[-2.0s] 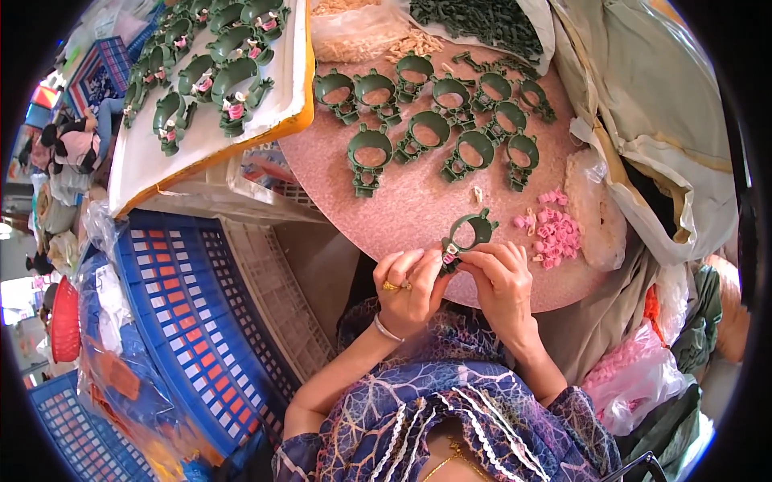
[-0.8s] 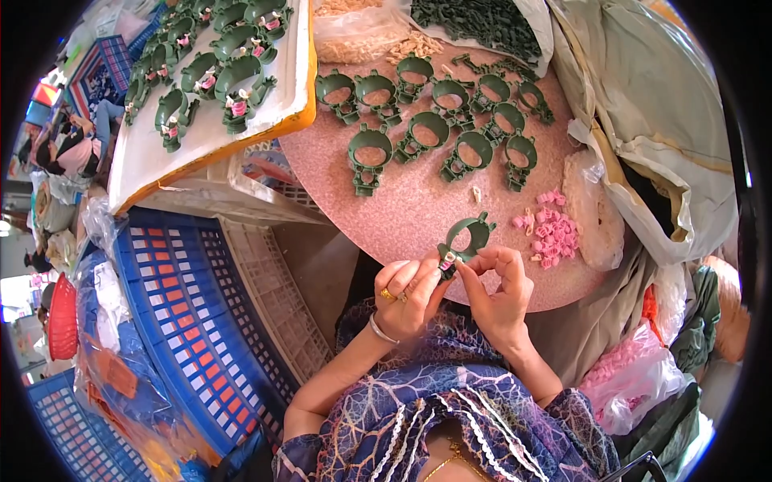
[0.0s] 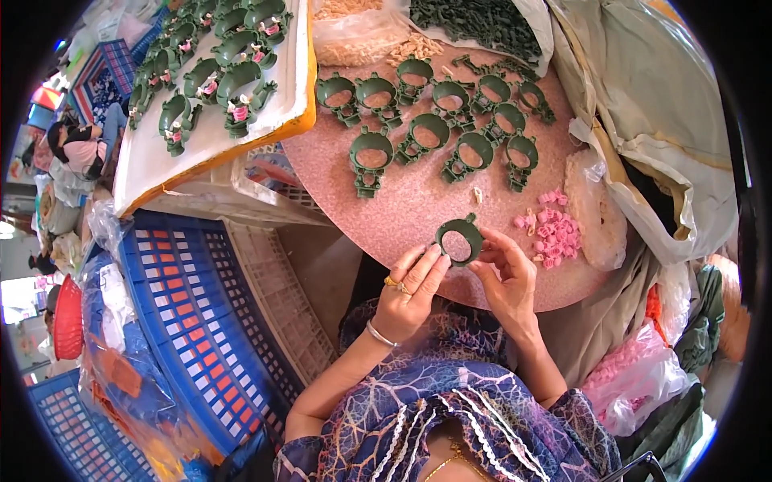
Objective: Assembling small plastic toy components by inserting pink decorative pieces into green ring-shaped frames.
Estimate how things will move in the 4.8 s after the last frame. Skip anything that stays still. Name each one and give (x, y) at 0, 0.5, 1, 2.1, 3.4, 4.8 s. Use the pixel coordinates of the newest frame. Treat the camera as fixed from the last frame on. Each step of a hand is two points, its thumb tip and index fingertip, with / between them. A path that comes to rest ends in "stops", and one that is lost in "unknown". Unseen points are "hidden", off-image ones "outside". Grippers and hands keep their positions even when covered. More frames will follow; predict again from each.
green ring frame with pink decoration: (457, 243) (425, 277) (418, 277) (424, 249) (435, 240) (442, 242)
left hand: (432, 275)/(448, 257) (400, 292)/(416, 282) (390, 291)/(405, 290) (423, 272)/(411, 258) (435, 265)/(421, 250) (436, 270)/(425, 249)
right hand: (470, 266)/(483, 230) (433, 291)/(429, 264) (432, 279)/(424, 264) (474, 222)/(467, 205) (481, 134)/(473, 122) (477, 201)/(473, 191)

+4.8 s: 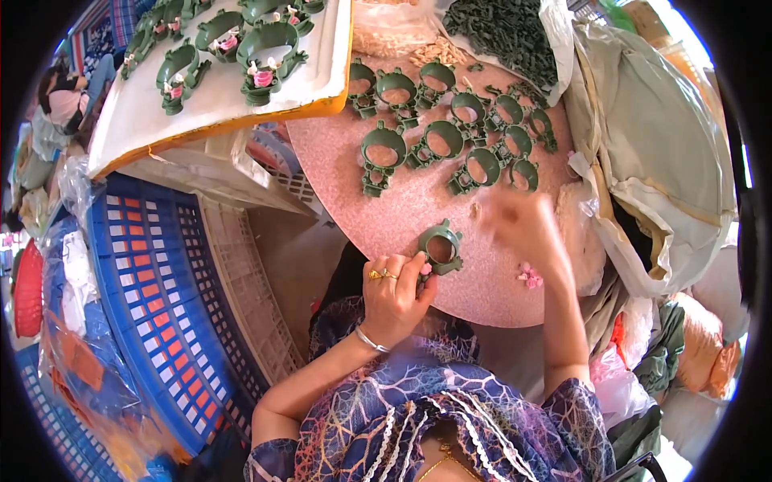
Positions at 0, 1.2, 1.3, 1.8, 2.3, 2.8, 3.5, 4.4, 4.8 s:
green ring frame with pink decoration: (438, 251) (439, 255) (439, 255) (444, 258) (449, 258) (449, 250) (156, 77) (153, 49) (153, 49)
left hand: (426, 277)/(422, 256) (433, 280)/(422, 255) (434, 280)/(423, 255) (437, 281)/(426, 253) (442, 280)/(435, 252) (436, 274)/(428, 247) (126, 117)/(158, 91) (276, 136)/(241, 125) (370, 187)/(345, 167)
right hand: (480, 216)/(475, 205) (451, 269)/(447, 258) (451, 269)/(447, 258) (449, 263)/(445, 238) (443, 251)/(439, 232) (504, 191)/(515, 147) (492, 259)/(492, 256) (492, 263)/(492, 258) (496, 245)/(497, 236)

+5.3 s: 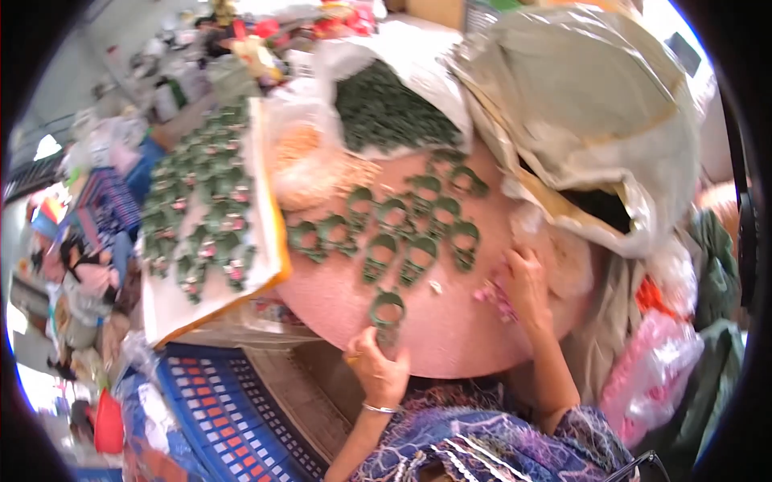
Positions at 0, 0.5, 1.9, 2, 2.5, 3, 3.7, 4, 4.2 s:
green ring frame: (387, 316) (395, 314) (389, 291) (390, 291) (380, 294) (373, 299) (361, 312) (385, 323) (392, 324)
small pink decorative piece: hidden hidden (386, 322) (384, 319) (379, 317) (370, 323) (359, 330) (379, 338) (386, 339)
left hand: (404, 345)/(372, 327) (409, 343)/(376, 325) (394, 324)/(360, 317) (397, 325)/(364, 319) (392, 325)/(355, 316) (383, 332)/(348, 327) (373, 334)/(343, 331) (387, 346)/(362, 337) (392, 346)/(369, 335)
right hand: (504, 265)/(506, 257) (504, 258)/(503, 254) (393, 323)/(390, 314) (389, 327)/(389, 317) (385, 309)/(385, 286) (376, 329)/(373, 321) (405, 307)/(401, 272) (493, 247)/(492, 230) (485, 222)/(481, 211)

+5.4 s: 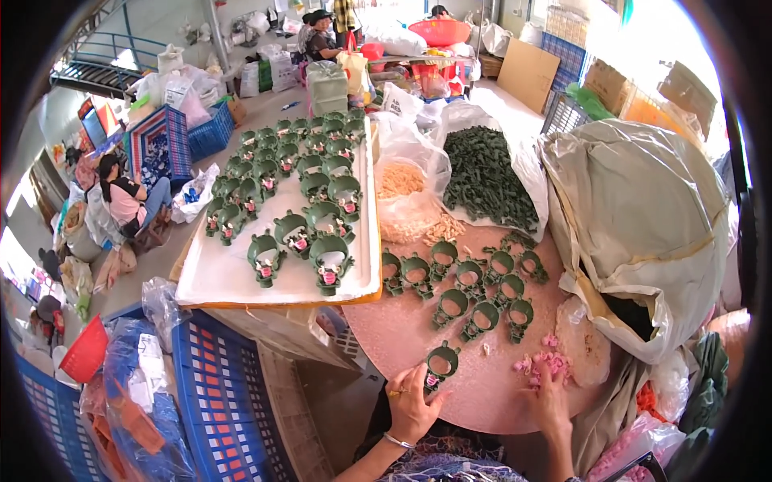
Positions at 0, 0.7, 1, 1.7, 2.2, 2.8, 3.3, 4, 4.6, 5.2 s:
green ring frame: (440, 366) (442, 365) (443, 367) (440, 364) (435, 365) (439, 367) (443, 365) (441, 367) (447, 366) (465, 376)
small pink decorative piece: (432, 381) (433, 379) (433, 380) (429, 378) (426, 378) (431, 380) (434, 378) (433, 381) (437, 379) (454, 391)
small pink decorative piece: hidden hidden (518, 365) (497, 385) stops
tiny beige plastic piece: (486, 348) (486, 348) (486, 348) (486, 348) (486, 348) (486, 348) (486, 348) (486, 348) (480, 357) (456, 382)
small green plastic clip: hidden hidden hidden hidden hidden hidden (503, 349) (486, 374) stops
left hand: (450, 393)/(425, 365) (446, 389)/(425, 362) (447, 392)/(424, 365) (441, 395)/(420, 366) (431, 389)/(415, 363) (442, 392)/(416, 364) (439, 391)/(420, 365) (435, 393)/(419, 368) (439, 389)/(423, 366) (456, 399)/(443, 377)
right hand: (524, 393)/(543, 361) (527, 372)/(532, 364) (521, 372)/(523, 366) (489, 392)/(500, 385) (548, 329)/(550, 324) (504, 239)/(505, 240) (496, 330)/(497, 336) (483, 373)/(485, 367) (485, 361)/(485, 356) (467, 388)/(462, 384)

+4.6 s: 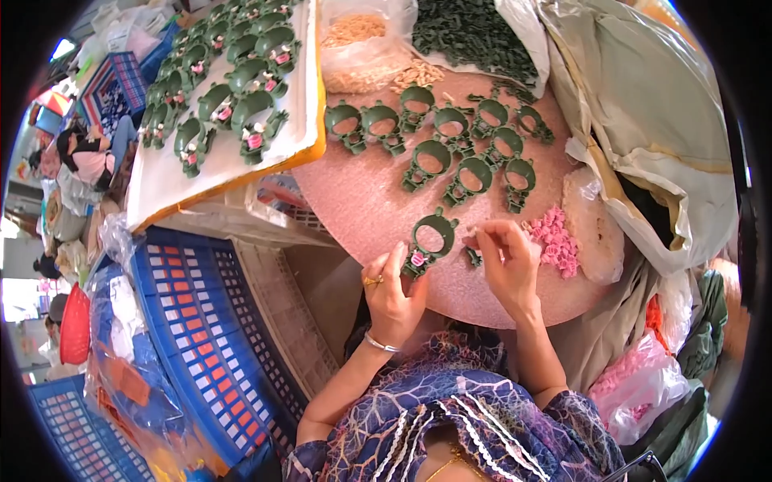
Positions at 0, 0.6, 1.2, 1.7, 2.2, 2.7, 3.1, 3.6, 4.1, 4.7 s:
green ring frame: (431, 241) (453, 255) (453, 269) (454, 264) (447, 263) (433, 246) (439, 248) (453, 254) (452, 261) (438, 250)
small pink decorative piece: (419, 258) (440, 275) (439, 280) (438, 282) (430, 286) (421, 264) (427, 266) (437, 274) (434, 279) (424, 271)
tiny beige plastic piece: (470, 230) (441, 262) (441, 267) (435, 271) (426, 261) (419, 254) (424, 256) (436, 265) (435, 270) (421, 262)
left hand: (424, 270)/(399, 242) (444, 284)/(424, 256) (445, 294)/(434, 266) (439, 294)/(421, 273) (436, 299)/(414, 272) (426, 277)/(402, 249) (432, 280)/(406, 253) (435, 285)/(428, 264) (435, 288)/(422, 271) (436, 286)/(399, 263)
right hand: (477, 236)/(478, 230) (456, 271)/(449, 266) (462, 275)/(451, 268) (453, 283)/(440, 265) (435, 287)/(434, 256) (533, 264)/(539, 258) (536, 266)/(535, 254) (455, 281)/(457, 272) (453, 288)/(463, 262) (453, 284)/(468, 267)

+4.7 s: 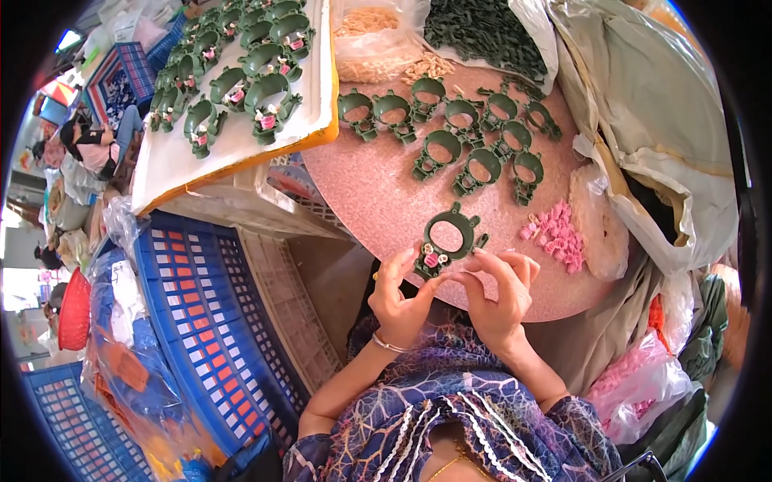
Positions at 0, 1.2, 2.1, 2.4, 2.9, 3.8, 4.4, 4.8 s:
green ring frame: (446, 239) (436, 241) (414, 269) (413, 267) (422, 260) (422, 241) (428, 247) (434, 239)
small pink decorative piece: (432, 259) hidden (405, 292) hidden hidden hidden hidden hidden
tiny beige plastic piece: (428, 249) (417, 247) (399, 283) (402, 279) hidden hidden hidden hidden
small green plastic cover piece: hidden hidden hidden hidden hidden hidden (503, 122) (475, 256)
left hand: (443, 275)/(407, 250) (425, 271)/(422, 247) (385, 284)/(402, 283) (389, 278)/(404, 284) (418, 283)/(400, 266) (423, 265)/(411, 244) (425, 270)/(417, 249) (430, 264)/(416, 242)
right hand: (461, 272)/(476, 254) (500, 249)/(515, 219) (433, 299)/(421, 271) (428, 290)/(421, 262) (437, 279)/(431, 257) (503, 107)/(500, 103) (497, 128)/(496, 117) (482, 266)/(488, 255)

